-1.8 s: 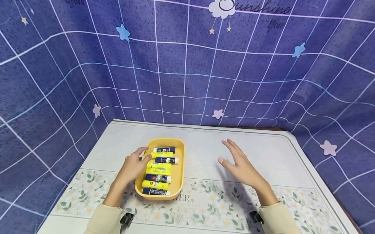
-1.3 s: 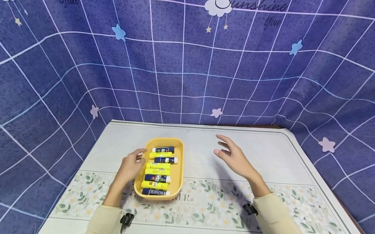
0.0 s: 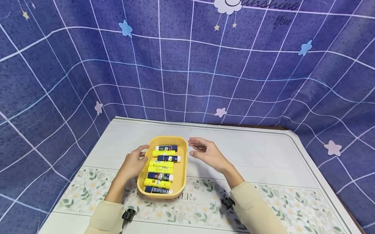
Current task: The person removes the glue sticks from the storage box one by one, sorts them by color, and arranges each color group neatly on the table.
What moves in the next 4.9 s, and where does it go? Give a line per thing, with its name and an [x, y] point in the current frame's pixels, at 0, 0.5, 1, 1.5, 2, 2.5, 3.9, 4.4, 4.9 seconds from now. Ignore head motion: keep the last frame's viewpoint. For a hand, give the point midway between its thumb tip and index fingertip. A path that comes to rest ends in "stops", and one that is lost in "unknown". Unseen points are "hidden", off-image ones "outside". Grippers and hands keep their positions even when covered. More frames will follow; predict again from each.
yellow glue stick: [161, 164] [161, 164] [161, 164] [161, 164] [161, 164] [161, 165] [187, 137] [204, 141] [202, 148]
right hand: [186, 146] [176, 149] [165, 154] [157, 158] [157, 162] [156, 164] [183, 135] [200, 139] [198, 145]

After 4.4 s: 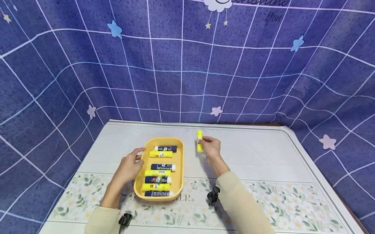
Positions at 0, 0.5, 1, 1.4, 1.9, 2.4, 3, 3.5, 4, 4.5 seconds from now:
yellow glue stick: [200, 141] [198, 148] stops
right hand: [196, 139] [194, 145] [192, 146] [194, 144] [179, 131] [160, 143] [154, 157] [153, 165] stops

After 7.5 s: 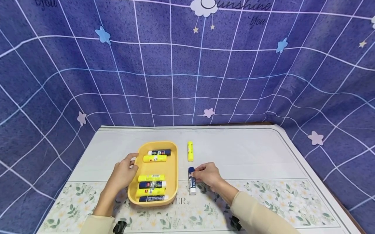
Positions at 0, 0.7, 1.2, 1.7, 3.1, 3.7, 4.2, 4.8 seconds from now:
yellow glue stick: [151, 178] [151, 178] [151, 178] [151, 178] [151, 178] [151, 177] [158, 162] [178, 142]
right hand: [188, 174] [191, 157] [170, 152] [150, 160] [145, 177] [144, 176] [151, 160] [173, 138]

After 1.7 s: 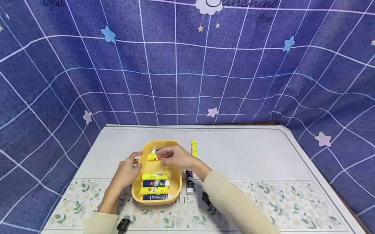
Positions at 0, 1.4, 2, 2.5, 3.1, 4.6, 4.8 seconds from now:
yellow glue stick: [155, 177] [155, 177] [155, 176] [162, 161] [182, 141] [208, 149] [208, 149]
right hand: [154, 159] [149, 176] [148, 174] [154, 159] [176, 137] [204, 145] [204, 145]

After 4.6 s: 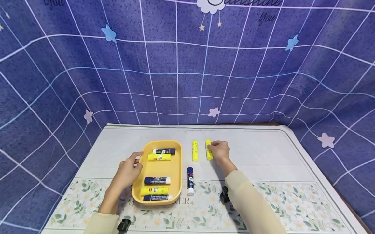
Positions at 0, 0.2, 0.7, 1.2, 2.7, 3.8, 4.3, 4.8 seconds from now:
navy blue glue stick: [157, 181] [157, 181] [157, 181] [157, 181] [157, 181] [155, 184] [155, 181] [156, 168]
right hand: [205, 145] [205, 146] [207, 137] [188, 136] [150, 169] [149, 184] [149, 181] [151, 166]

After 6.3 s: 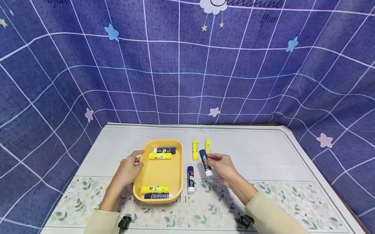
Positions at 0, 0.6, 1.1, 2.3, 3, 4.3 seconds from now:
navy blue glue stick: [206, 162] [210, 174] [208, 176] [204, 175] stops
right hand: [202, 159] [205, 170] [204, 172] [205, 145] [188, 143] [160, 159]

